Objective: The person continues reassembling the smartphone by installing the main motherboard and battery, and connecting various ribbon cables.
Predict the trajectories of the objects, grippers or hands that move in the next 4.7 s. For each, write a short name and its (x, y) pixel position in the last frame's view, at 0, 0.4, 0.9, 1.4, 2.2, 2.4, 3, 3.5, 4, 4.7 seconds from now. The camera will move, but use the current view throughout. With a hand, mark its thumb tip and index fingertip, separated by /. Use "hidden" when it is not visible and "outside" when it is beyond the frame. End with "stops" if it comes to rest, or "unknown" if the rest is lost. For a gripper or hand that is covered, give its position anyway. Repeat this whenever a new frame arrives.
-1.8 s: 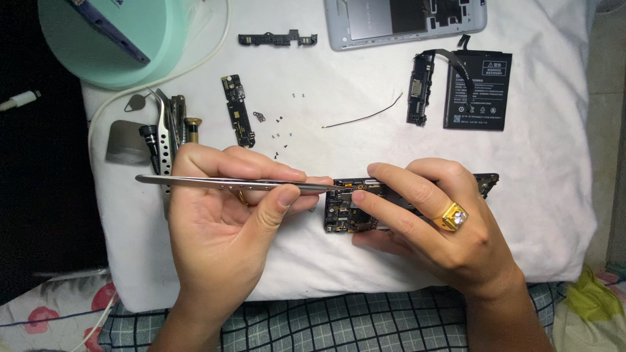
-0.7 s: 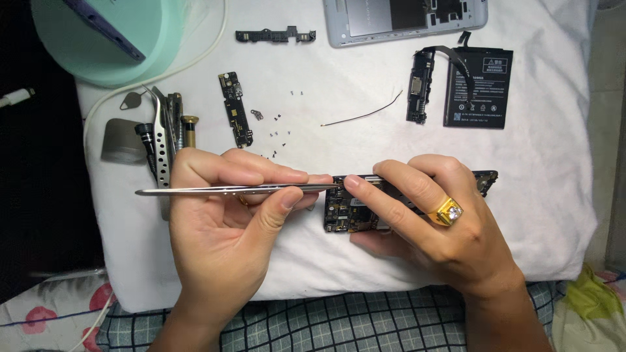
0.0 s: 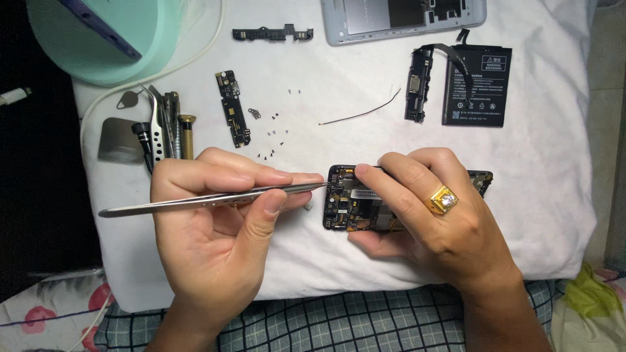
straight metal tweezers: (215, 199) (299, 203) (321, 204) (323, 197) (316, 200) (317, 198) (336, 198) (334, 194) (295, 241) (247, 309)
left hand: (274, 193)/(235, 180) (281, 187)/(313, 171) (306, 180)/(339, 162) (298, 171)/(334, 151) (312, 208)/(332, 163) (315, 203)/(333, 157) (308, 186)/(336, 162) (294, 192)/(334, 164) (296, 200)/(315, 174) (276, 296)/(300, 225)
right hand: (346, 227)/(364, 168) (347, 229)/(356, 164) (351, 228)/(364, 172) (347, 228)/(362, 162) (342, 221)/(351, 153) (344, 223)/(351, 154) (345, 224)/(355, 154) (367, 248)/(371, 165) (389, 212)/(396, 201) (391, 205)/(396, 199)

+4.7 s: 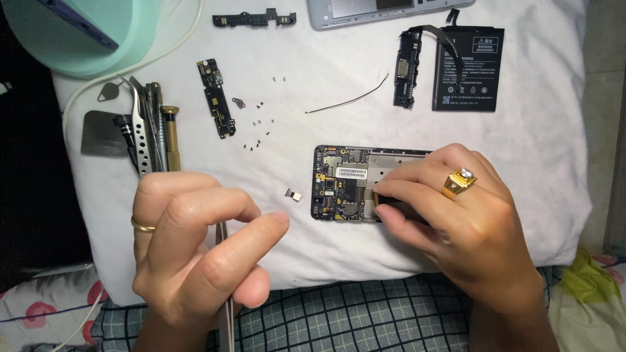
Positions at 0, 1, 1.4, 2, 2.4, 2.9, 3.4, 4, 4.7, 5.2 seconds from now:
straight metal tweezers: (225, 303) (235, 303) (231, 282) (246, 279) (301, 262) (305, 264) (307, 264) (283, 262) stops
left hand: (252, 290)/(283, 218) (266, 279)/(291, 217) (275, 280)/(297, 217) (292, 272)/(314, 220) (346, 245)/(344, 232) (343, 236)/(343, 230) (346, 240)/(345, 228) (335, 238)/(329, 226) stops
right hand: (381, 196)/(386, 190) (374, 198)/(373, 179) (383, 195)/(382, 185) (387, 196)/(380, 177) (386, 198)/(379, 179) (387, 200)/(379, 186) (381, 198)/(378, 189) (385, 195)/(373, 194) (392, 207)/(368, 190) (384, 229)/(369, 200)

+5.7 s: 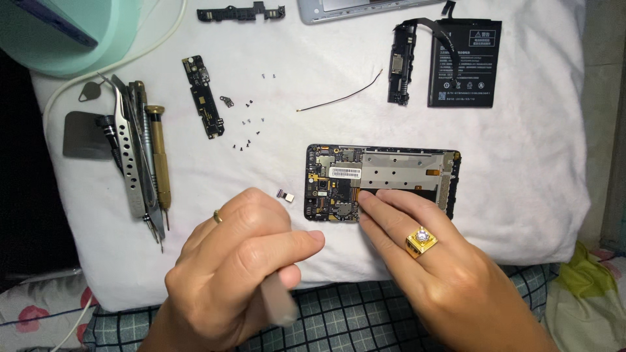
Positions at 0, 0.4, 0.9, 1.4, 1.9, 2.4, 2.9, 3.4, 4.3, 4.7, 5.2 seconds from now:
straight metal tweezers: (271, 286) (337, 246) (341, 242) (348, 239) (249, 215) (128, 131) (111, 126) (115, 131) (110, 161) stops
small silver camera module: (286, 196) (286, 196) (286, 196) (286, 196) (286, 196) (286, 196) (286, 196) (286, 196) (316, 211) (344, 220) (335, 225)
left hand: (294, 272)/(314, 237) (317, 215)/(347, 196) (318, 216)/(359, 189) (315, 221)/(352, 195) (262, 180)/(264, 160) (137, 161)/(111, 115) (101, 168)/(102, 125) (120, 166)/(102, 130) (314, 217)/(302, 218) (339, 231)/(331, 231) (322, 236)/(313, 227)
right hand: (384, 243)/(363, 215) (387, 241)/(373, 230) (394, 238)/(379, 234) (388, 240)/(382, 233) (368, 236)/(363, 225) (372, 220)/(351, 211) (318, 221)/(330, 171) (332, 220)/(332, 167) (333, 221)/(339, 196) (347, 222)/(350, 224) (347, 227)/(349, 226)

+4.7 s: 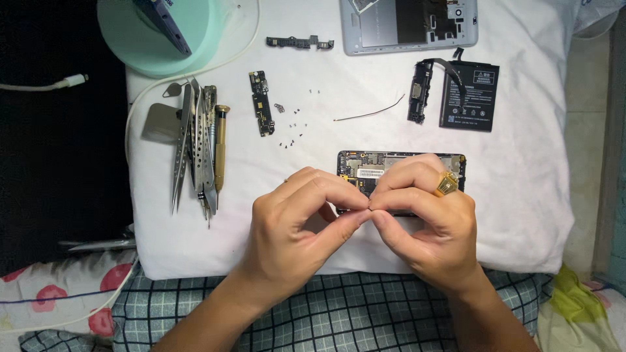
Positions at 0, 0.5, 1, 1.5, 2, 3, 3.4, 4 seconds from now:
small silver camera module: (370, 207) (362, 210) (335, 197) (339, 199) (348, 200) hidden hidden hidden
left hand: (368, 211)/(363, 210) (358, 210)/(348, 206) (333, 193)/(322, 198) (335, 195)/(326, 200) (338, 183)/(326, 206) (322, 183)/(325, 210) stops
right hand: (372, 209)/(373, 212) (372, 213)/(371, 215) (360, 204)/(352, 193) (360, 206)/(361, 198) stops

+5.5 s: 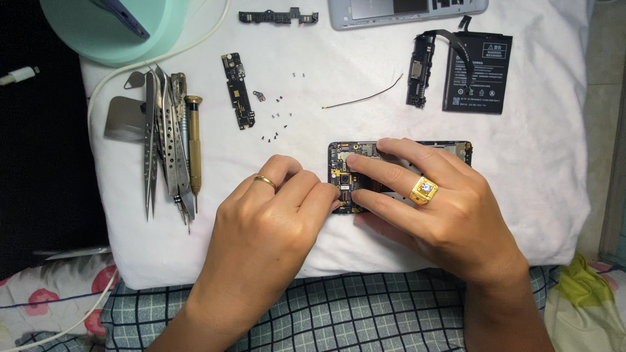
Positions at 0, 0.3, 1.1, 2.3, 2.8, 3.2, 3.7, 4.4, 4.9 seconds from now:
left hand: (335, 189)/(315, 209) (330, 186)/(315, 209) (336, 191)/(317, 201) (341, 192)/(326, 195) (341, 191)/(325, 194) (341, 191)/(326, 195) (342, 191)/(327, 195) (313, 208)/(318, 195) (311, 204)/(312, 214)
right hand: (358, 203)/(363, 195) (356, 204)/(362, 194) (371, 177)/(345, 188) (361, 188)/(353, 192) (358, 195)/(354, 189) (357, 196)/(355, 188) (368, 182)/(339, 186) (359, 198)/(353, 190) (364, 193)/(353, 192)

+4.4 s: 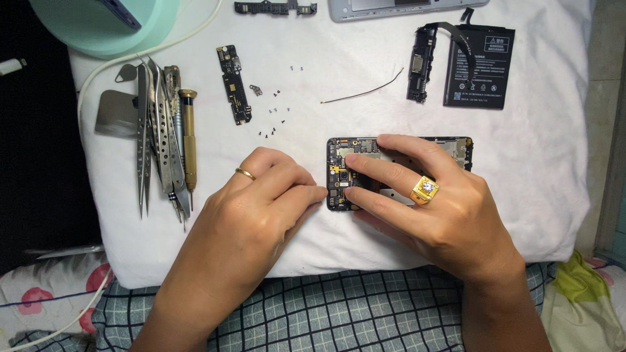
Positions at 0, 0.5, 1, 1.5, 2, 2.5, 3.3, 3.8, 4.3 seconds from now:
tiny metal bracket: (255, 90) (255, 90) (255, 90) (255, 90) (255, 90) (258, 97) hidden hidden (341, 210)
left hand: (313, 207)/(318, 194) (311, 203)/(312, 213) (316, 195)/(312, 193) (279, 164)/(292, 150) (218, 98)/(230, 91) (252, 104)/(246, 106) (314, 181)/(306, 184) (327, 203)/(327, 212) (343, 224)/(324, 206)
right hand: (359, 197)/(354, 189) (365, 191)/(354, 191) (360, 197)/(336, 194) (361, 203)/(340, 193) (355, 208)/(342, 196) (346, 213)/(352, 178) (352, 214)/(357, 180) (349, 214)/(359, 179) (351, 215)/(364, 196)

